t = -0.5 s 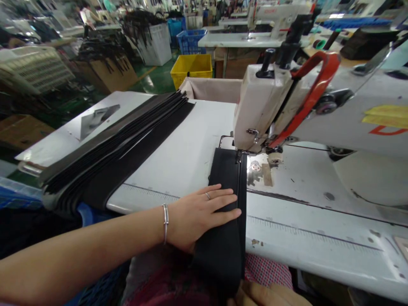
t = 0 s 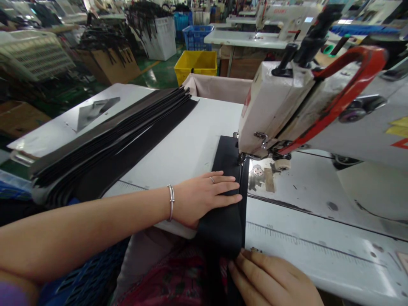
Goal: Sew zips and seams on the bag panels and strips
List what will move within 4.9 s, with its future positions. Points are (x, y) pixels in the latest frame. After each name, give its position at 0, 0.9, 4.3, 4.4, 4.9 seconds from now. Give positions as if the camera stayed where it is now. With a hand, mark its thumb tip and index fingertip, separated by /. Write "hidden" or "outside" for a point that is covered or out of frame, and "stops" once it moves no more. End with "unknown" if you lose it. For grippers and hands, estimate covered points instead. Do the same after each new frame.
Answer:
long black fabric panel: (225, 219) hidden (231, 200) (231, 198) (230, 188)

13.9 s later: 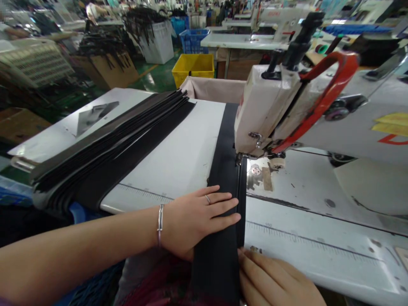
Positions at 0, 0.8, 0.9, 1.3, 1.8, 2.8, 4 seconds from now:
long black fabric panel: (221, 200) (224, 158) (224, 157) (226, 140) (227, 140) (227, 126) (227, 125)
black zipper strip: (242, 204) (243, 179) (242, 176) (243, 172) (243, 169) hidden hidden
metal thread snips: hidden (246, 260) (245, 252) (245, 223) (257, 210) (253, 185) (254, 190)
left hand: (208, 262)/(241, 219) (224, 220)/(239, 206) (224, 212)/(240, 200) (229, 188)/(242, 180) (224, 192)/(235, 190) (229, 168)/(236, 168) (205, 157)/(213, 152)
right hand: (251, 273)/(237, 273) (248, 242)/(236, 235) (248, 235)/(236, 228) (250, 211)/(237, 204) (253, 200)/(242, 192) (252, 183)/(245, 170) (256, 193)/(246, 174)

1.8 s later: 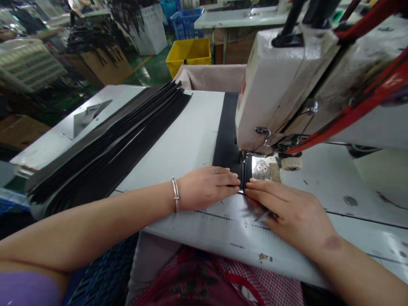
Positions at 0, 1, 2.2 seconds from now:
long black fabric panel: (227, 136) (227, 120) (227, 119)
metal thread snips: (265, 214) (259, 185) (260, 190)
left hand: (226, 196)/(239, 192) (231, 168)/(239, 167) (204, 156)/(213, 150)
right hand: (260, 203)/(247, 195) (258, 183)/(249, 168) (262, 193)/(251, 173)

